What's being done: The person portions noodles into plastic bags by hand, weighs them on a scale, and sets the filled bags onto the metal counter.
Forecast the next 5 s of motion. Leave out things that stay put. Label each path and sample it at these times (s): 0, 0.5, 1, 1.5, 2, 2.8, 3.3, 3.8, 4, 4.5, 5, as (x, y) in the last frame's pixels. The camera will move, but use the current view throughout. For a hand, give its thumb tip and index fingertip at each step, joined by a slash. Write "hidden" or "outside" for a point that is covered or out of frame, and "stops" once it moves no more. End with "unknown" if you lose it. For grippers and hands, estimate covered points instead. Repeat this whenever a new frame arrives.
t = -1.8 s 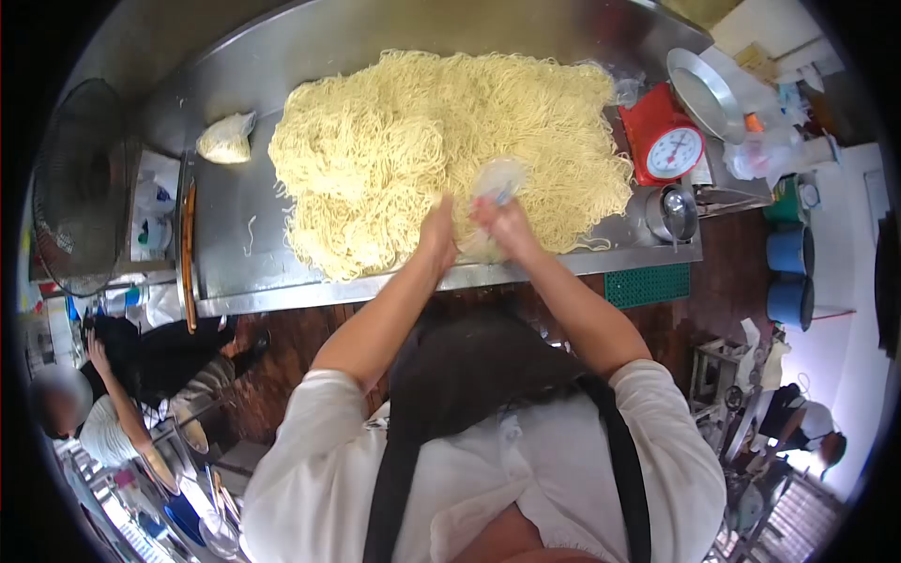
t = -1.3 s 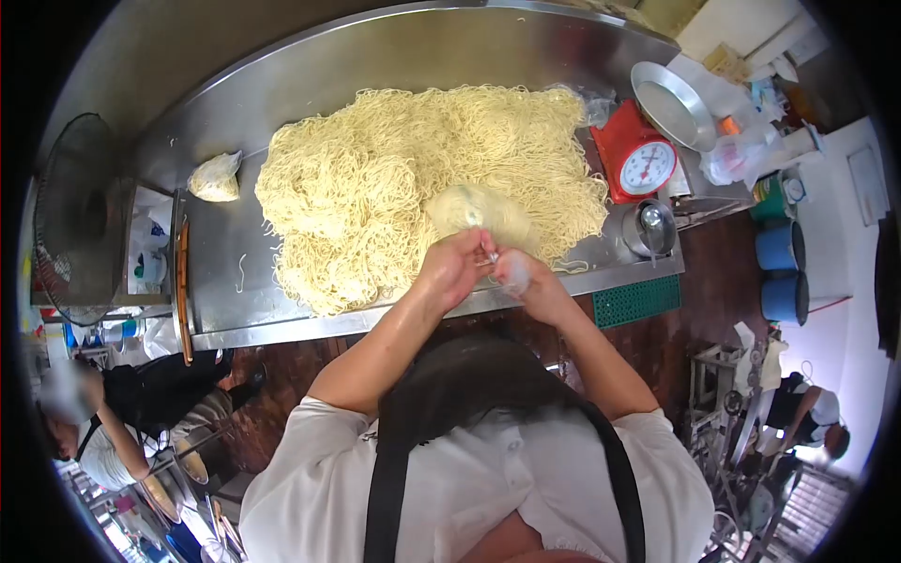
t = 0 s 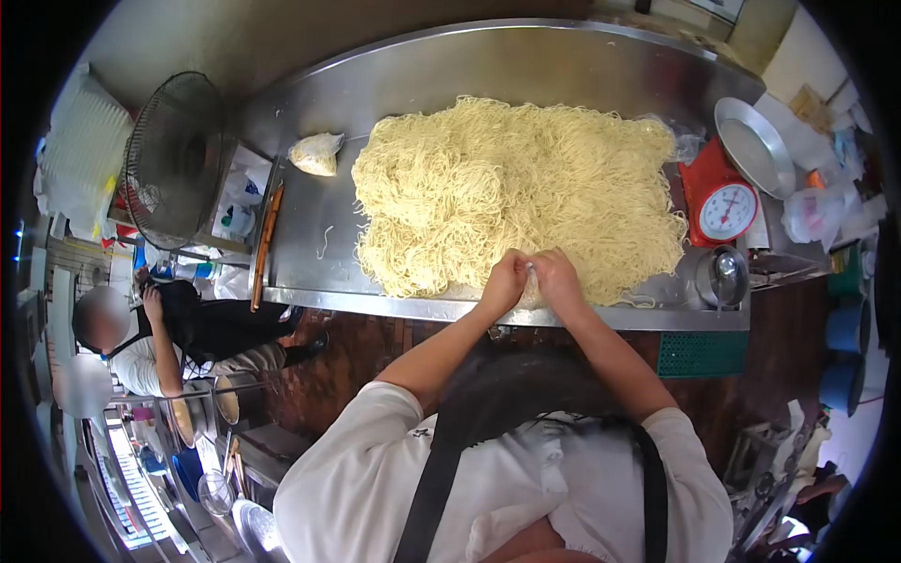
knotted plastic bag of noodles: (529, 289) (545, 296) (548, 305) (323, 195) (289, 189) stops
knotted plastic bag of noodles: (315, 153) (315, 153) (315, 153) (315, 153) (324, 156) (532, 257) (567, 288) (609, 247) (627, 223) (579, 288) (569, 299)
left hand: (524, 268)/(523, 257) (549, 273)/(555, 264) (552, 285)/(553, 282) (297, 168)/(296, 171) (313, 135)/(312, 132) (528, 249)/(516, 205) (578, 232)/(582, 241) (518, 188)/(551, 205) (599, 218)/(612, 223) (580, 281)/(578, 276) (574, 283)/(574, 273)
right hand: (538, 267)/(533, 259) (554, 281)/(555, 271) (537, 276)/(544, 278) (462, 226)/(461, 218) (470, 254)/(468, 250) (543, 231)/(541, 217) (563, 284)/(578, 265) (581, 249)/(577, 234) (609, 256)/(606, 233) (578, 253)/(579, 246) (578, 286)/(584, 264)

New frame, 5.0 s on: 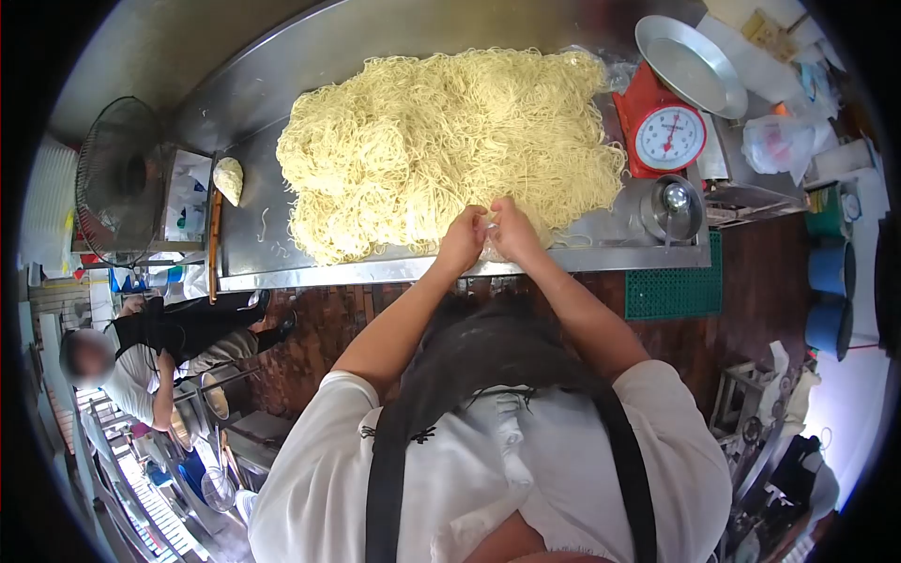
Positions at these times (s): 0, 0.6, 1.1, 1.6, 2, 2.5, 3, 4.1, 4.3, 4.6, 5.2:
knotted plastic bag of noodles: (491, 245) (509, 245) (522, 249) (273, 146) (250, 151) stops
clear plastic bag with label: hidden hidden hidden hidden hidden (815, 127) (838, 123) (338, 146) (337, 165) (346, 173) (325, 202)
left hand: (484, 228)/(484, 217) (497, 225)/(493, 210) (513, 236)/(514, 229) (242, 125)/(241, 127) (348, 111)/(344, 98) (510, 194)/(503, 183) (540, 184)/(539, 176) (308, 152)/(307, 120) (290, 168)/(295, 139) (269, 163)/(294, 145) (291, 200)/(306, 186)
right hand: (491, 231)/(496, 207) (503, 234)/(499, 213) (506, 223)/(512, 220) (505, 171)/(512, 160) (749, 170)/(759, 167) (815, 152)/(818, 158) unknown

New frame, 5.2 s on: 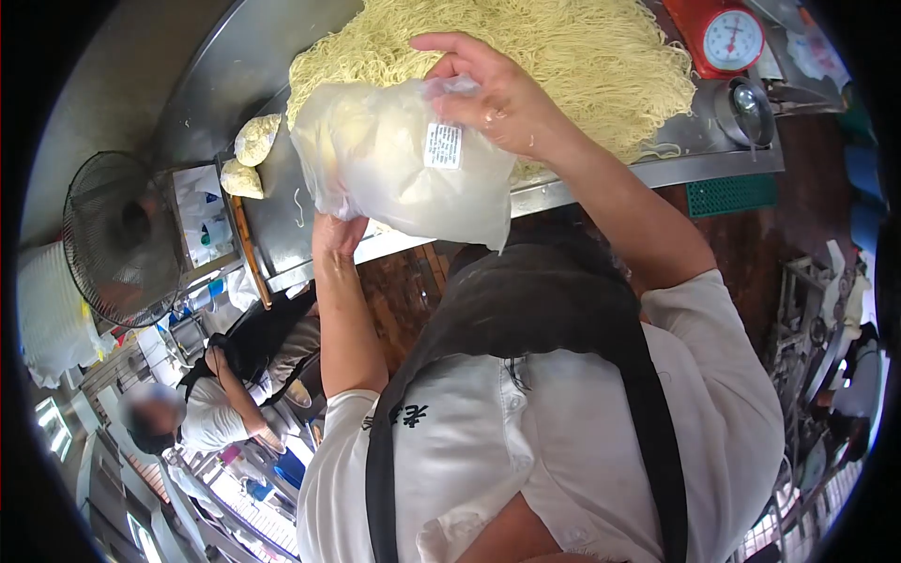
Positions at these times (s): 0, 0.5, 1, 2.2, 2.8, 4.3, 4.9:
clear plastic bag with label: (401, 162) (304, 207) (291, 209) (268, 227) (288, 224) (277, 224) (269, 224)
handful of yellow noodles: hidden hidden hidden (291, 64) (314, 88) (335, 115) (340, 103)
left hand: (345, 173)/(355, 149) (316, 195)/(316, 179) (299, 194)/(298, 182) (229, 220)/(224, 217) (240, 214)/(247, 215) (230, 227)/(236, 219) (226, 225)/(231, 223)
right hand: (435, 109)/(413, 51) (280, 176)/(233, 158) (263, 178)/(223, 167) (325, 55)/(303, 23) (347, 81)/(331, 56) (346, 99)/(333, 90) (364, 83)/(334, 69)

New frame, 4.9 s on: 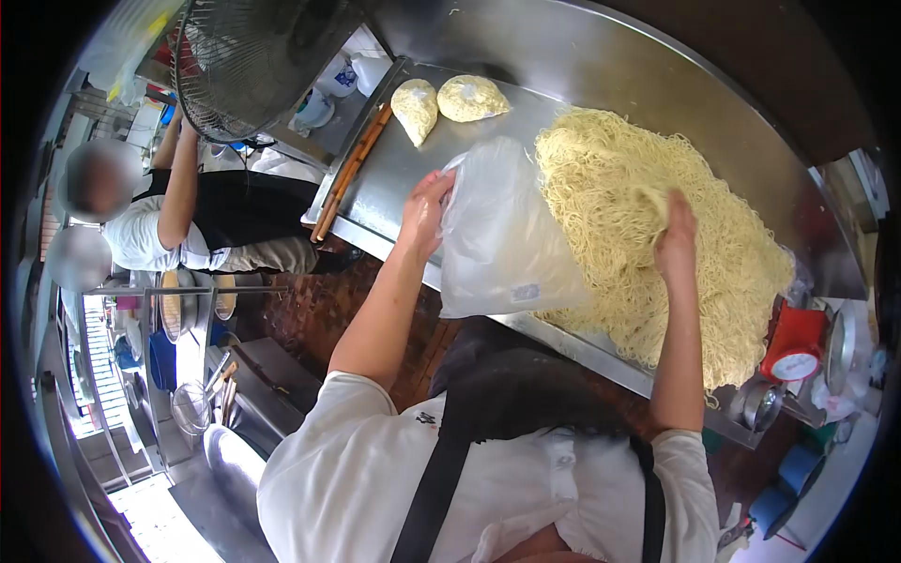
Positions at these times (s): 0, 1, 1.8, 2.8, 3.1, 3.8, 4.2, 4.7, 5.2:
clear plastic bag with label: (504, 232) (495, 243) (493, 270) (584, 315) (604, 314) (596, 313) (568, 315) (526, 126) (698, 147)
handful of yellow noodles: (641, 218) (641, 217) (632, 206) (621, 225) (628, 210) (609, 221) (611, 229) (720, 127) (636, 175)
left hand: (451, 171)/(456, 175) (448, 176)/(455, 181) (487, 189)/(490, 196) (596, 241)/(587, 236) (594, 227)/(595, 223) (592, 236)/(587, 235) (559, 249)/(550, 234) (486, 98)/(481, 93) (605, 145)/(625, 133)
right hand: (669, 231)/(668, 197) (648, 223)/(652, 215) (650, 222)/(653, 201) (634, 239)/(637, 222) (653, 234)/(659, 209) (609, 232)/(607, 241) (610, 241)/(611, 202) (773, 77)/(764, 46) (631, 153)/(623, 130)

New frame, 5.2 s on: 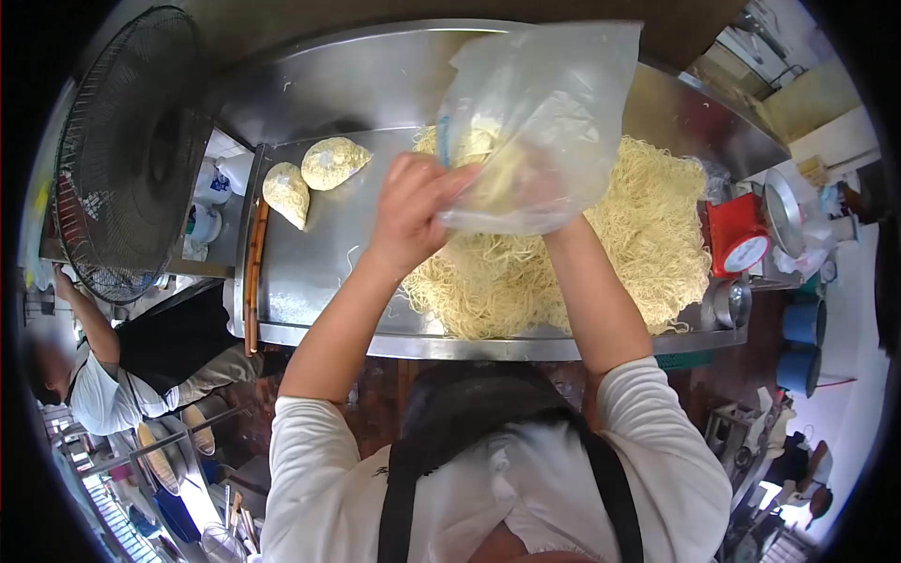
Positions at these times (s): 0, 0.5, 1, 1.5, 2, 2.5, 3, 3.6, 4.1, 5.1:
clear plastic bag with label: (535, 127) (476, 123) (387, 214) (372, 221) (385, 236) (345, 237) (382, 229) (405, 222) (402, 226) (384, 271)
handful of yellow noodles: (496, 176) (450, 189) (387, 223) (367, 227) (389, 239) (365, 229) (393, 224) (401, 224) (393, 231) (379, 284)
left hand: (441, 172)/(455, 153) (408, 195)/(417, 174) (409, 243)/(407, 241) (381, 248)/(379, 247) (388, 241)/(389, 218) (351, 221)/(346, 197) (381, 238)/(381, 213) (429, 235)/(430, 236) (434, 212)/(434, 217) (394, 244)/(396, 225)
right hand: (480, 159)/(466, 139) (456, 163)/(442, 144) (436, 256)/(424, 224) (402, 242)/(390, 218) (424, 253)/(408, 228) (455, 198)/(441, 175) (647, 170)/(644, 160) (417, 221)/(412, 211) (421, 225)/(412, 220) (504, 159)/(500, 134)

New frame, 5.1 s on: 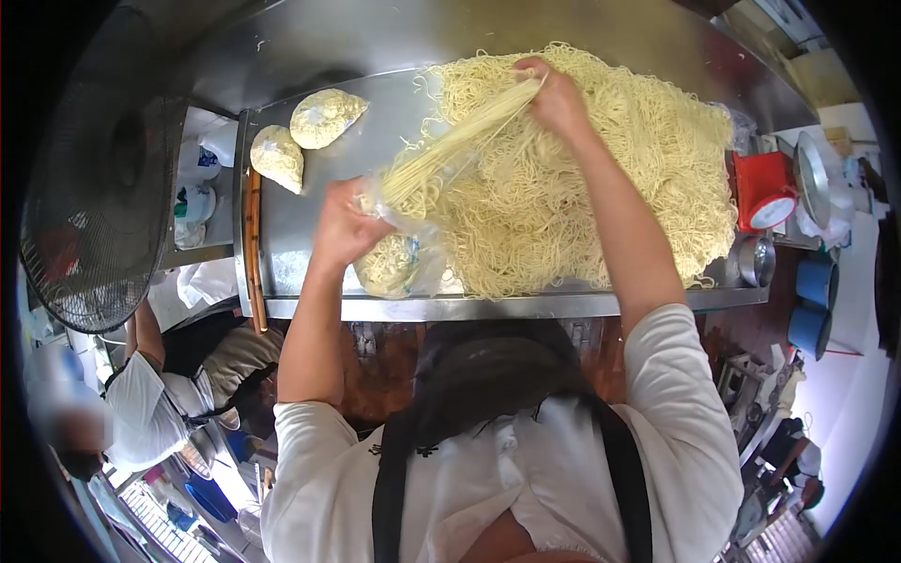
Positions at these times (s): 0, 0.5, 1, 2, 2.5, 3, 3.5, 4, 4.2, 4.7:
clear plastic bag with label: (394, 246) (412, 201) (417, 196) (398, 211) (409, 209) (751, 178) (842, 221) stops
handful of yellow noodles: (390, 256) (412, 198) (421, 204) (397, 211) (410, 215) (739, 207) (838, 228) stops
left hand: (403, 213)/(403, 190) (427, 224)/(403, 204) (384, 201)/(382, 192) (439, 208)/(443, 198) (363, 175)/(380, 182) (752, 88)/(745, 97) (841, 187)/(837, 184) (859, 199)/(849, 182) (858, 201)/(848, 170) (852, 198)/(846, 193)
right hand: (524, 102)/(519, 73) (575, 119)/(567, 94) (435, 193)/(427, 167) (450, 211)/(448, 212) (446, 163)/(451, 150) (819, 157)/(802, 146) (800, 293)/(806, 284) (795, 320)/(799, 311) (792, 326)/(795, 319) (785, 328)/(789, 320)

